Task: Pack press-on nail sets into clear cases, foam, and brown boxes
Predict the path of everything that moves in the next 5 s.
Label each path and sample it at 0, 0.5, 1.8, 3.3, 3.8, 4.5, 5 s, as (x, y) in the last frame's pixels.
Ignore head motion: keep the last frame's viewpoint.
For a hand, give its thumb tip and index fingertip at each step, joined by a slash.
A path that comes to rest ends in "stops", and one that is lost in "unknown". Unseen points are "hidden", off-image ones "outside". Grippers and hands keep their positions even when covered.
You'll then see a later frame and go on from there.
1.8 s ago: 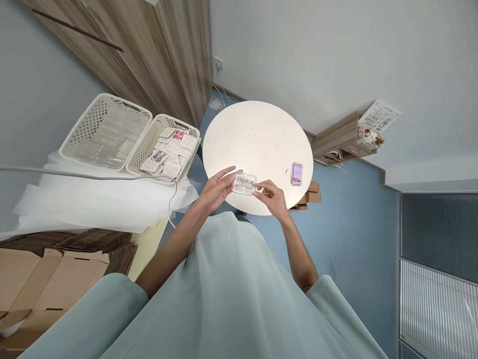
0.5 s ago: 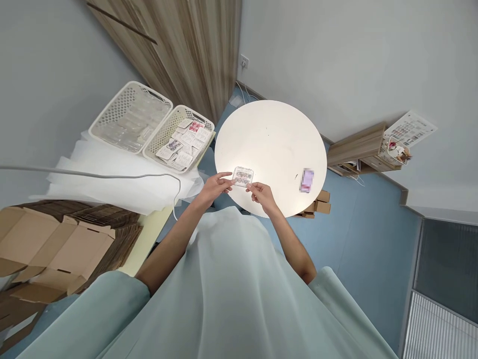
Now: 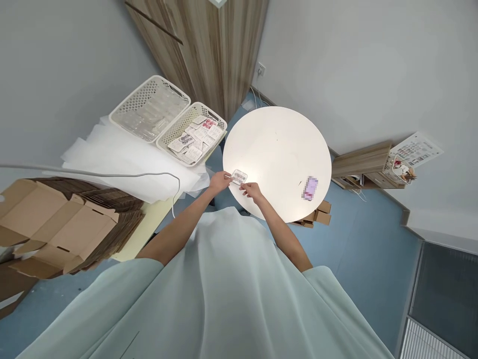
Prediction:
clear case of press-on nails: (239, 178) (236, 181) hidden hidden (254, 177) (254, 177) (245, 179)
white foam sheet: (131, 170) (131, 170) (94, 170) (231, 158) (293, 169) (282, 170) (269, 176)
left hand: (235, 179)/(231, 176) (231, 186)/(232, 181) (168, 174)/(165, 166) (243, 166)/(235, 158) (279, 179)/(278, 174) (258, 171)/(254, 166) (234, 184)/(242, 176)
right hand: (241, 184)/(241, 188) (236, 187)/(237, 189) (170, 178)/(177, 177) (250, 172)/(252, 174) (277, 177)/(273, 182) (281, 182)/(282, 184) (277, 184)/(277, 185)

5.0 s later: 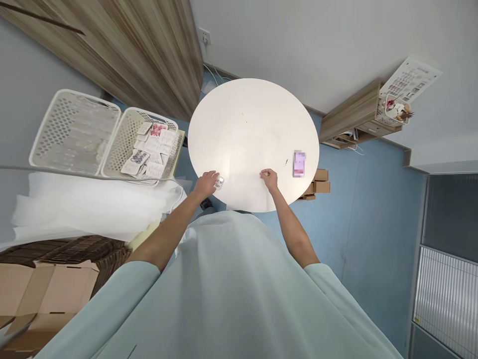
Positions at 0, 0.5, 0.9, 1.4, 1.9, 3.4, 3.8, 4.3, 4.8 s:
clear case of press-on nails: (219, 182) (221, 186) (229, 184) (246, 196) (246, 198) (242, 199) (240, 200) hidden hidden
white foam sheet: (243, 172) (246, 174) (250, 173) (251, 178) (252, 180) (243, 178) stops
left hand: (215, 187)/(221, 175) (217, 194)/(216, 176) (230, 194)/(221, 176) (236, 203)/(243, 187) (235, 201)/(243, 188) (235, 196)/(233, 196) (232, 195)/(232, 189) (241, 212)/(246, 194) (238, 205)/(244, 195)
right hand: (261, 172)/(262, 173) (264, 178)/(261, 176) (267, 176)/(265, 174) (265, 190)/(270, 186) (262, 202)/(260, 205) (248, 198)/(251, 198) (246, 197)/(247, 198) (246, 196)/(246, 201) (253, 200)/(248, 193)

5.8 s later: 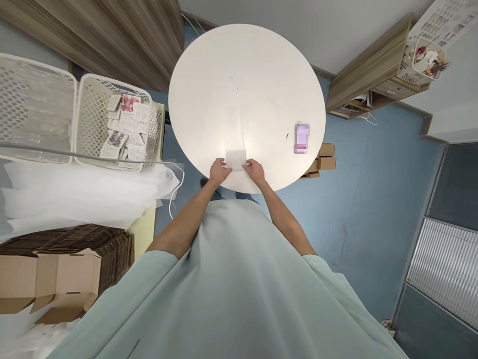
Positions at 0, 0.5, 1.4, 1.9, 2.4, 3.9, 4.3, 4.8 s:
white foam sheet: (235, 152) (236, 155) (235, 165) (235, 159) (235, 159) (231, 160) (231, 160) (232, 173)
left hand: (231, 169)/(225, 160) (236, 171)/(237, 153) (234, 182)/(233, 177) (231, 168)/(229, 174) (234, 170)/(233, 154) (227, 168)/(225, 171) (226, 171)/(226, 155) (227, 189)/(231, 176)
right hand: (243, 165)/(245, 164) (240, 168)/(238, 158) (240, 181)/(240, 174) (242, 167)/(243, 168) (237, 169)/(236, 156) (240, 165)/(241, 164) (235, 169)/(233, 157) (240, 184)/(234, 174)

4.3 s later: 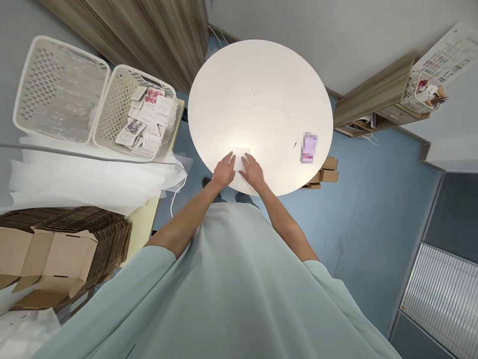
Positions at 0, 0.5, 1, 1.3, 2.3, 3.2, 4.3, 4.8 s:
white foam sheet: (240, 161) (239, 174) (241, 171) (241, 165) (236, 164) (211, 150) stops
left hand: (233, 171)/(235, 156) (232, 189)/(237, 177) (237, 174)/(237, 172) (239, 169)/(237, 166) (232, 170)/(230, 166) (206, 162)/(209, 155) (202, 186)/(202, 177) (104, 239)/(103, 225)
right hand: (242, 170)/(242, 158) (245, 185)/(240, 175) (242, 175)/(241, 170) (245, 164)/(243, 162) (240, 169)/(241, 166) (223, 167)/(221, 167) (231, 184)/(232, 182) (147, 224)/(154, 217)

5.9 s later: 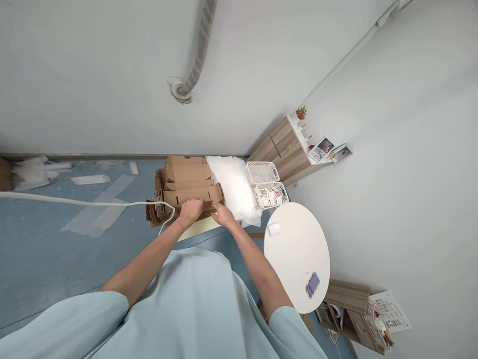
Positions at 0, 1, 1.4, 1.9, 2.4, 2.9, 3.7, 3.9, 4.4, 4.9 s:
brown cardboard box: (193, 196) (247, 180) (295, 217) (300, 245) (292, 254) (290, 255) (290, 258) stops
left hand: (203, 205)/(204, 206) (248, 195)/(260, 193) (286, 236)/(296, 239) (285, 259)/(293, 264) (281, 268)/(284, 269) (273, 257)/(276, 258) (275, 254)/(280, 245) (277, 253)/(281, 252) (277, 248)/(275, 247) (282, 256)/(281, 251)
right hand: (212, 214)/(209, 207) (279, 194)/(280, 191) (318, 245)/(316, 245) (311, 271)/(310, 273) (299, 281)/(298, 282) (297, 266)/(299, 263) (280, 272)/(294, 263) stops

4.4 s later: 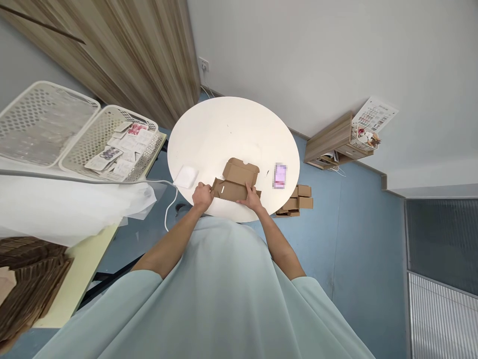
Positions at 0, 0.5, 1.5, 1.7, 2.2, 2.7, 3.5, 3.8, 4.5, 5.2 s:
white foam sheet: (186, 177) (186, 177) (186, 177) (186, 177) (186, 177) (186, 177) (190, 177) (192, 175) (231, 182) (236, 194)
left hand: (213, 191)/(212, 190) (224, 193)/(222, 187) (218, 196)/(216, 194) (218, 197)/(216, 195) (221, 196)/(218, 196) (221, 195)/(221, 197) (191, 180)/(180, 175) (191, 179)/(183, 172) (223, 181)/(229, 175) (230, 192)/(229, 187)
right hand: (235, 202)/(246, 182) (233, 205)/(245, 182) (255, 197)/(257, 197) (253, 197)/(253, 198) (247, 193)/(247, 196) (251, 195)/(250, 197) (250, 192)/(250, 198) (248, 191)/(247, 197) (239, 182)/(245, 171) (244, 192)/(244, 189)

